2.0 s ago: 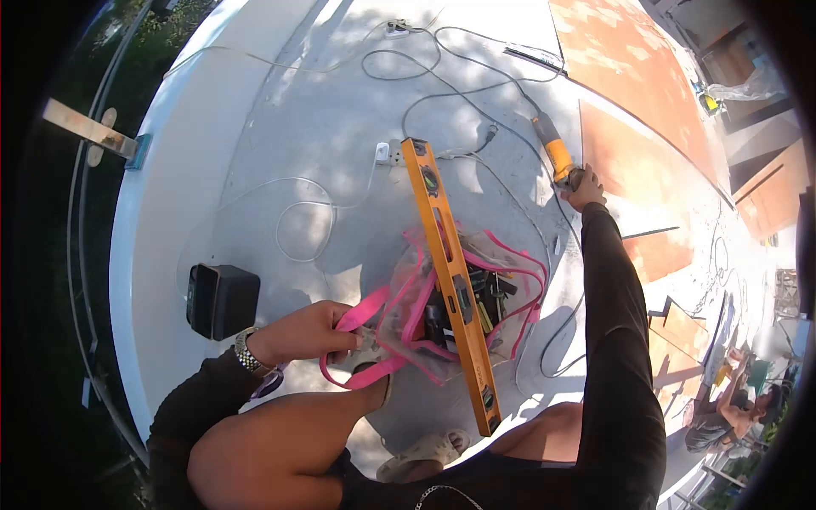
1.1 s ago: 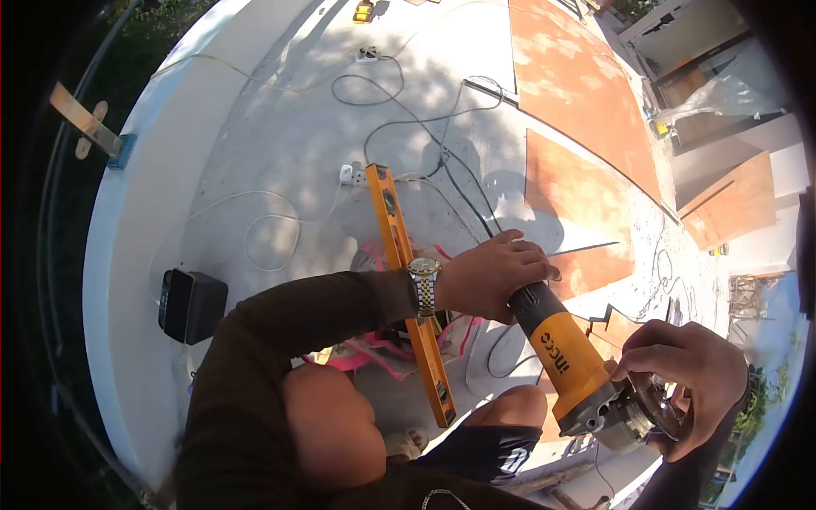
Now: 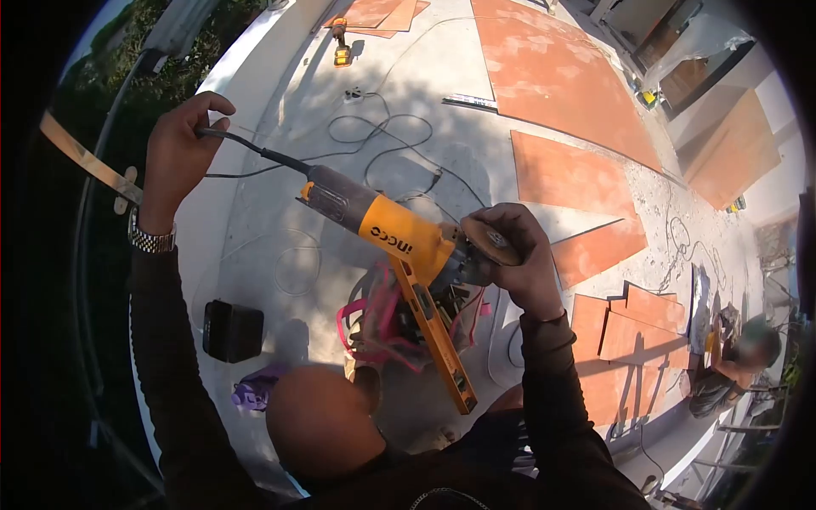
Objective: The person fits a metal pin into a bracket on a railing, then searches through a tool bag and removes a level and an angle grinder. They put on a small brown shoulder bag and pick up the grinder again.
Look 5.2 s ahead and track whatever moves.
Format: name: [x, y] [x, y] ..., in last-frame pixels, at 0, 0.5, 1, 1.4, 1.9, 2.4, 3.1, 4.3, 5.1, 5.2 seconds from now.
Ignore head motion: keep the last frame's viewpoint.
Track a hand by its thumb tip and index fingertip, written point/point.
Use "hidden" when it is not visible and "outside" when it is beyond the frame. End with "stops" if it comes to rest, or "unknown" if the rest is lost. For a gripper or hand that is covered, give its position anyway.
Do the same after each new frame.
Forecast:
yellow corded angle grinder: [402, 236] [564, 329] [598, 356] [647, 381] [679, 429] [655, 452] [612, 384] [607, 369] [502, 305] [517, 309]
clear tool bag with pink straps: [405, 321] [405, 321] [405, 321] [405, 321] [405, 321] [405, 321] [457, 324] [459, 319] [446, 296] [440, 291]
orange spirit level: [430, 325] [430, 325] [430, 325] [430, 325] [430, 325] [430, 325] [430, 325] [436, 306] [431, 293] [430, 290]
left hand: [225, 130]/[225, 123] [543, 338]/[583, 285] [604, 422]/[605, 383] [427, 334]/[419, 327] outside [661, 418]/[671, 397] [378, 291]/[378, 293] [457, 284]/[449, 275] [456, 284]/[446, 256] [460, 274]/[449, 246]
right hand: [481, 269]/[489, 219] [606, 336]/[608, 294] [563, 414]/[574, 340] [621, 401]/[632, 383] [689, 423]/[687, 408] [639, 477]/[666, 439] [615, 391]/[618, 367] [603, 375]/[604, 353] [497, 325]/[508, 313] [506, 323]/[511, 312]

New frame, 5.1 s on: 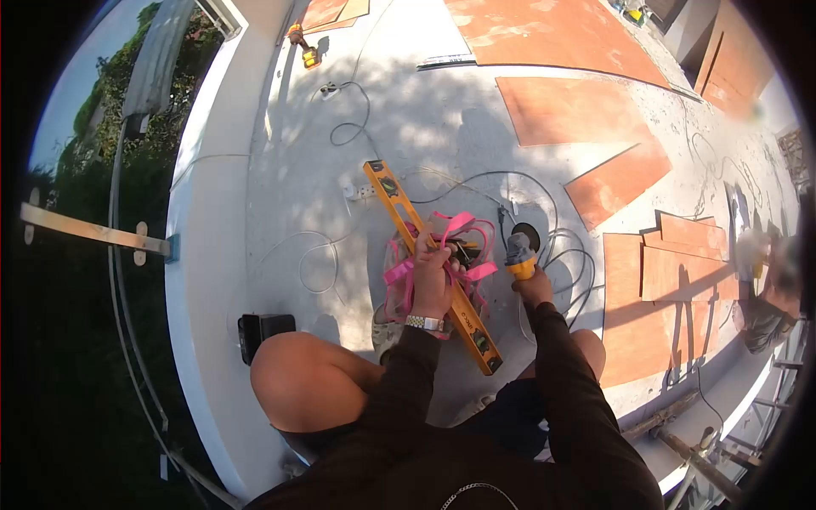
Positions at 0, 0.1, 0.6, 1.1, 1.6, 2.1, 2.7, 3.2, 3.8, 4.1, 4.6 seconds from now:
yellow corded angle grinder: [522, 261] [535, 263] [776, 362] hidden hidden hidden hidden hidden outside [478, 460] [446, 486]
clear tool bag with pink straps: [446, 265] [441, 262] [439, 277] [321, 308] [213, 435] outside outside outside [389, 395] [386, 353] [393, 351]
orange spirit level: [433, 265] [431, 262] [424, 261] [298, 273] [195, 376] [284, 500] outside [417, 496] [390, 389] [389, 359] [386, 359]
left hand: [450, 251]/[436, 224] [453, 240]/[437, 213] [425, 252]/[426, 250] [251, 295]/[250, 293] [161, 492]/[162, 492] outside unknown
right hand: [519, 284]/[529, 269] [525, 281]/[530, 267] [781, 379]/[768, 320] unknown

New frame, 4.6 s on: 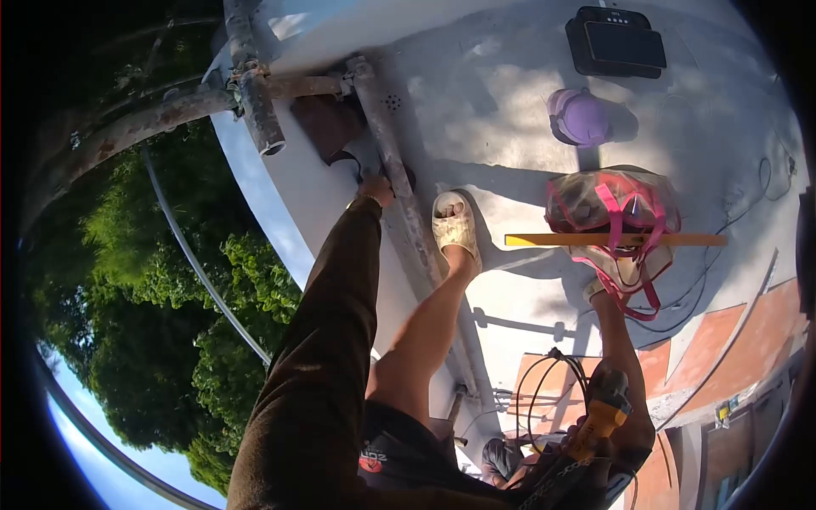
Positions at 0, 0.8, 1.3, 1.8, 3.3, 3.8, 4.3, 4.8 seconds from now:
yellow corded angle grinder: [592, 431] [611, 487] hidden hidden [665, 481] [645, 502] outside outside
small brown shoulder bag: [328, 125] [236, 163] [245, 232] [219, 357] hidden hidden hidden hidden
left hand: [389, 188]/[387, 184] [280, 328]/[261, 300] [263, 316]/[266, 312] [280, 389]/[288, 381] unknown
right hand: [599, 439]/[584, 424] [618, 499]/[610, 476] unknown

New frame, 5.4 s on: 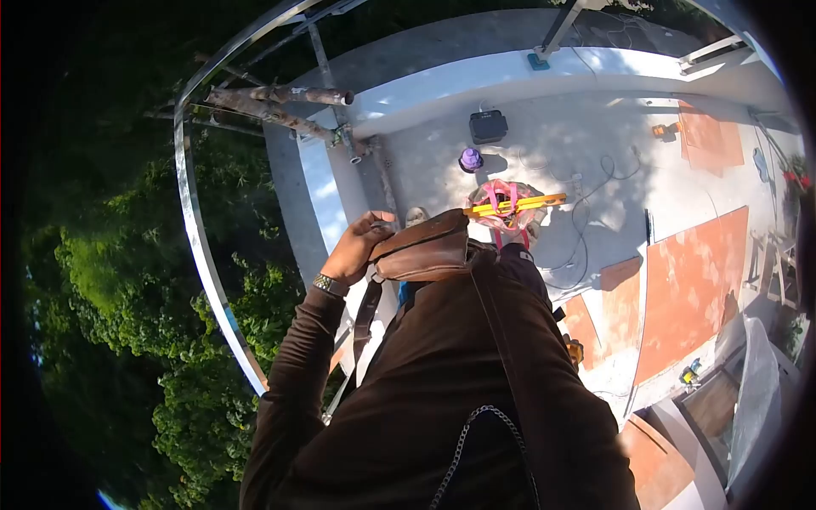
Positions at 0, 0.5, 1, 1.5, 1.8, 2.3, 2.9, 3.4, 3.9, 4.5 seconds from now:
yellow corded angle grinder: [574, 352] [561, 363] [580, 359] [586, 333] [596, 329] [586, 323] [589, 332] [572, 300] [544, 269] [550, 265]
small brown shoulder bag: [422, 249] [417, 262] [457, 259] [465, 215] [460, 174] [479, 205] [492, 206] [441, 220] [441, 220] [488, 211]
left hand: [391, 237]/[395, 225] [400, 247]/[403, 252] [458, 254]/[461, 253] [473, 195]/[475, 197] [462, 130]/[469, 133] [481, 183]/[490, 186] [497, 180]/[503, 182] [459, 143]/[458, 141] [491, 133]/[487, 117] [528, 185]/[520, 186]
right hand: [582, 322]/[573, 320] [580, 353]/[570, 346] [590, 359]/[581, 349] [597, 335]/[587, 322] [605, 335]/[599, 318] [597, 330]/[588, 313] [602, 337]/[593, 318] [582, 305]/[573, 291] [549, 273]/[540, 266] [556, 267]/[546, 262]

